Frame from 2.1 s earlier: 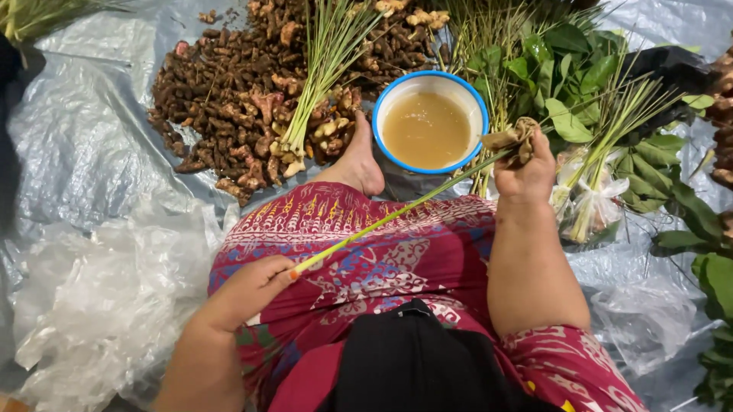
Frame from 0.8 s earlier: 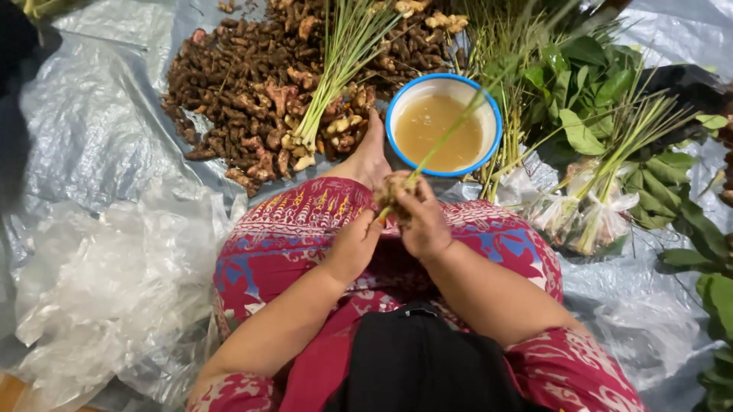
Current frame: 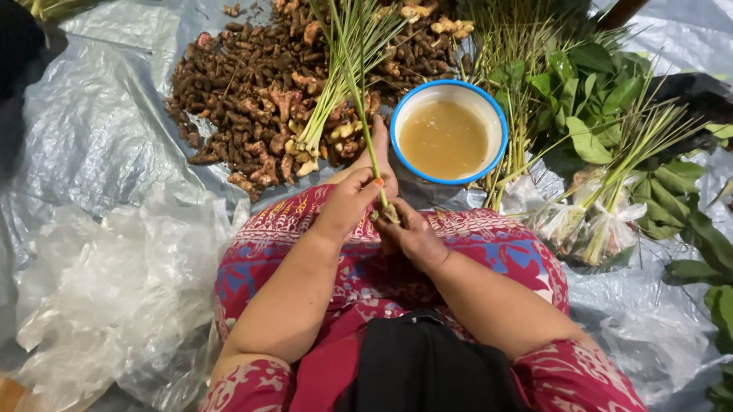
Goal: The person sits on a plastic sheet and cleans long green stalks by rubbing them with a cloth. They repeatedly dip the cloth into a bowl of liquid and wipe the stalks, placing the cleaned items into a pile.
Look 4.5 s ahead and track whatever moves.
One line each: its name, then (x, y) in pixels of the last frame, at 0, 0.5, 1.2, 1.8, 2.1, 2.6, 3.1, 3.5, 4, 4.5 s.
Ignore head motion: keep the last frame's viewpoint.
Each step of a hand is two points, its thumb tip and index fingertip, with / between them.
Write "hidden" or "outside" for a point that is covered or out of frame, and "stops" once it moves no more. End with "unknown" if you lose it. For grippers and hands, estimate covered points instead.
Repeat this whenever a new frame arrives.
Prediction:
crumpled brown cloth: (387, 217) (389, 224) (397, 205) (399, 210) (398, 208) (396, 210) (395, 209) (479, 135) hidden hidden
single lemongrass stalk: (364, 120) (268, 90) (336, 71) hidden hidden hidden hidden hidden hidden hidden
bundle of pale green lemongrass: (341, 78) (341, 78) (341, 59) (346, 65) (343, 76) (344, 75) (345, 75) (345, 65) (334, 78) (334, 78)
left hand: (383, 183)/(387, 174) (282, 104)/(290, 105) (314, 92)/(318, 77) (330, 104)/(329, 96) (318, 102)/(316, 94) (324, 141)/(316, 98) (322, 134)/(317, 102) (347, 108)/(333, 80) (395, 159)/(395, 137) (391, 170)/(395, 152)
right hand: (375, 223)/(376, 207) (382, 220)/(379, 202) (394, 194)/(389, 188) (397, 196)/(392, 189) (395, 194)/(390, 187) (395, 196)/(390, 188) (392, 197)/(389, 189) (468, 131)/(492, 99) (533, 153)/(544, 176) (511, 137)/(534, 148)

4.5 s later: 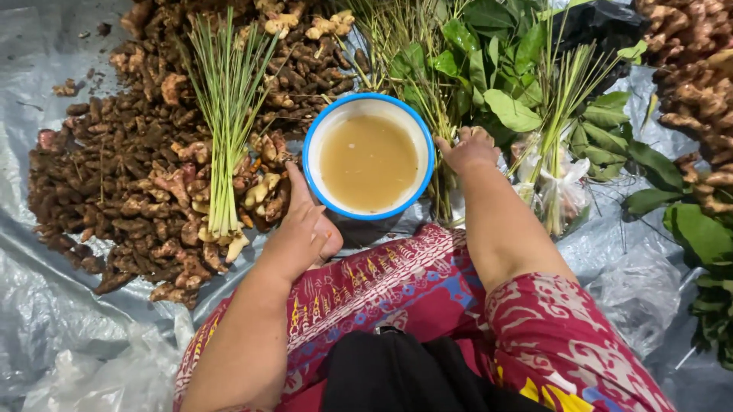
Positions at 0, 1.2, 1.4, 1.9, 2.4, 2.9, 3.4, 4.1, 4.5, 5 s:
crumpled brown cloth: hidden hidden hidden hidden hidden hidden hidden hidden (458, 157) (362, 270)
single lemongrass stalk: hidden hidden hidden hidden hidden hidden hidden hidden (478, 84) (314, 161)
bunch of dirty lemongrass stalks: (444, 132) (479, 101) (473, 97) (473, 81) hidden hidden hidden hidden hidden hidden
bunch of dirty lemongrass stalks: hidden (400, 60) (400, 60) (395, 49) (502, 89) (501, 78) (498, 84) stops
left hand: (327, 233)/(323, 206) (319, 230)/(319, 207) (320, 230)/(319, 209) (322, 232)/(323, 211) (323, 234)/(323, 212) (322, 233)/(322, 211) (323, 231)/(323, 211) (322, 232)/(322, 212) (326, 228)/(325, 207) (346, 243)/(354, 238)
right hand: (438, 136)/(465, 134) (474, 94)/(503, 99) (475, 79)/(520, 96) (391, 96)/(379, 94) (485, 109)/(486, 104) (481, 83)/(480, 84) (469, 111)/(466, 110) (456, 124)/(464, 128) (479, 130)/(477, 141) (345, 285)/(343, 266)

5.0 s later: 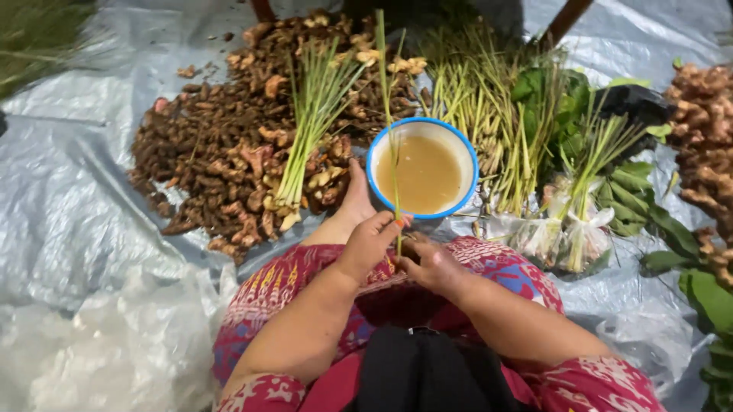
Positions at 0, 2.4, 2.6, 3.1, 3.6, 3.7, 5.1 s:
crumpled brown cloth: (407, 250) (527, 166) (429, 182) (428, 189) (536, 163) (531, 164) (418, 173)
single lemongrass stalk: (392, 149) (396, 155) (394, 150) (427, 192) (400, 180) (385, 168) (423, 156)
left hand: (402, 220)/(408, 218) (381, 225)/(390, 219) (381, 222)/(389, 216) (389, 236)/(398, 240) (355, 233)/(363, 236) (354, 226)/(362, 226) (389, 229)/(390, 238)
right hand: (390, 259)/(391, 244) (528, 165)/(533, 146) (435, 185)/(427, 160) (424, 177)/(426, 174) (547, 154)/(544, 154) (552, 156)/(544, 155) (432, 168)/(423, 157)

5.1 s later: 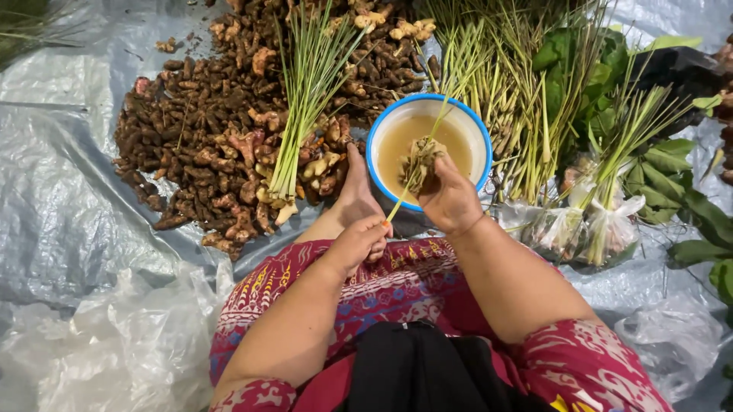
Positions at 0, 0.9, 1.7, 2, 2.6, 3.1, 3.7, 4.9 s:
crumpled brown cloth: (420, 164) (384, 203) (364, 230) (365, 227) (364, 218) (377, 225) (370, 220) (373, 213)
single lemongrass stalk: (426, 143) (400, 132) (253, 168) (257, 172) (279, 166) (230, 183) (268, 165) (266, 156)
left hand: (388, 223)/(391, 233) (378, 216)/(378, 228) (294, 186)/(307, 195) (294, 186)/(306, 194) (335, 189)/(340, 196) (259, 183)/(273, 191) (321, 189)/(329, 197) (330, 196)/(336, 200)
right hand: (436, 158)/(426, 145) (383, 199)/(384, 188) (352, 233)/(347, 218) (356, 229)/(351, 215) (359, 229)/(350, 197) (374, 236)/(367, 220) (364, 230)/(357, 215) (369, 226)/(365, 218)

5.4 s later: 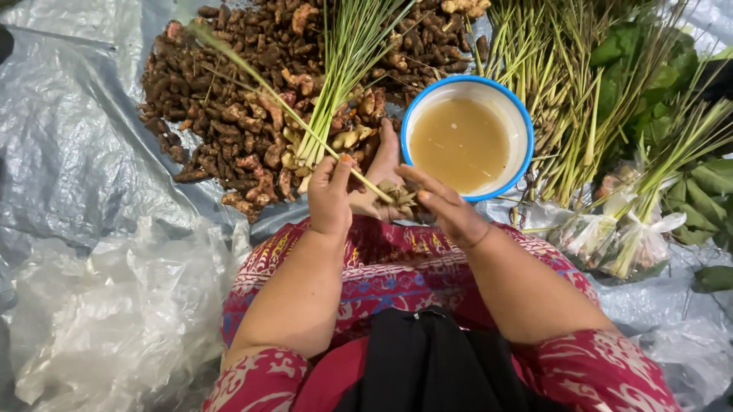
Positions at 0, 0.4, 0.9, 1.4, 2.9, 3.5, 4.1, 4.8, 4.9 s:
crumpled brown cloth: (400, 197) (423, 185) (423, 190) (402, 212) (442, 253) (446, 276) (435, 259) (407, 259) (409, 262)
single lemongrass stalk: (300, 122) (354, 134) (376, 130) (348, 144) (379, 142) (418, 189) (338, 156) (341, 154) (292, 152)
left hand: (344, 158)/(351, 165) (369, 164)/(376, 169) (398, 180)/(398, 191) (373, 192)/(375, 201) (443, 237)/(442, 235) (437, 236)/(442, 237) (370, 205)/(381, 222) (368, 197)/(378, 206) (340, 188)/(355, 200)
right hand: (415, 196)/(398, 168) (434, 190)/(428, 167) (447, 169)/(442, 175) (474, 192)/(474, 169) (431, 258)/(424, 242) (442, 268)/(435, 261) (433, 246)/(424, 241) (409, 262)/(397, 246) (412, 262)/(400, 247)

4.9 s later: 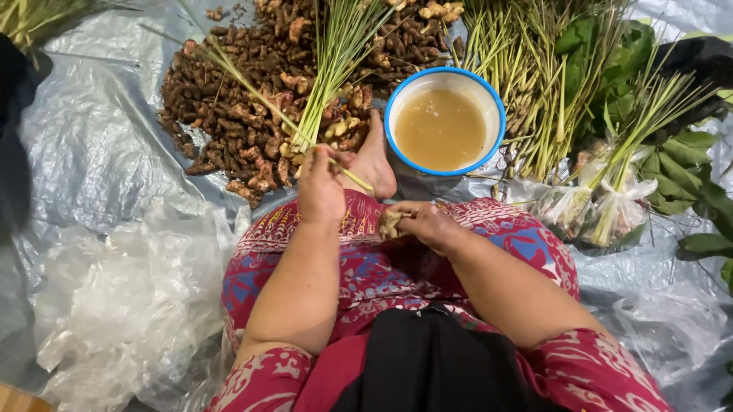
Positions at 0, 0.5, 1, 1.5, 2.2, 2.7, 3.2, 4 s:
crumpled brown cloth: (392, 223) (411, 188) (473, 159) (490, 159) (466, 165) (452, 172) (420, 181) (388, 211)
single lemongrass stalk: (281, 116) (431, 146) (449, 185) (387, 160) (441, 186) (402, 154) (444, 148) (333, 112)
left hand: (323, 148)/(337, 158) (413, 203)/(410, 210) (412, 227)/(412, 238) (374, 206)/(380, 216) (401, 231)/(399, 243) (386, 198)/(393, 210) (406, 210)/(407, 225) (367, 170)/(372, 171)
right hand: (395, 223)/(384, 211) (418, 188)/(415, 171) (484, 149)/(480, 138) (503, 145)/(496, 137) (486, 152)/(479, 147) (470, 153)/(456, 147) (426, 173)/(424, 162) (381, 218)/(377, 205)

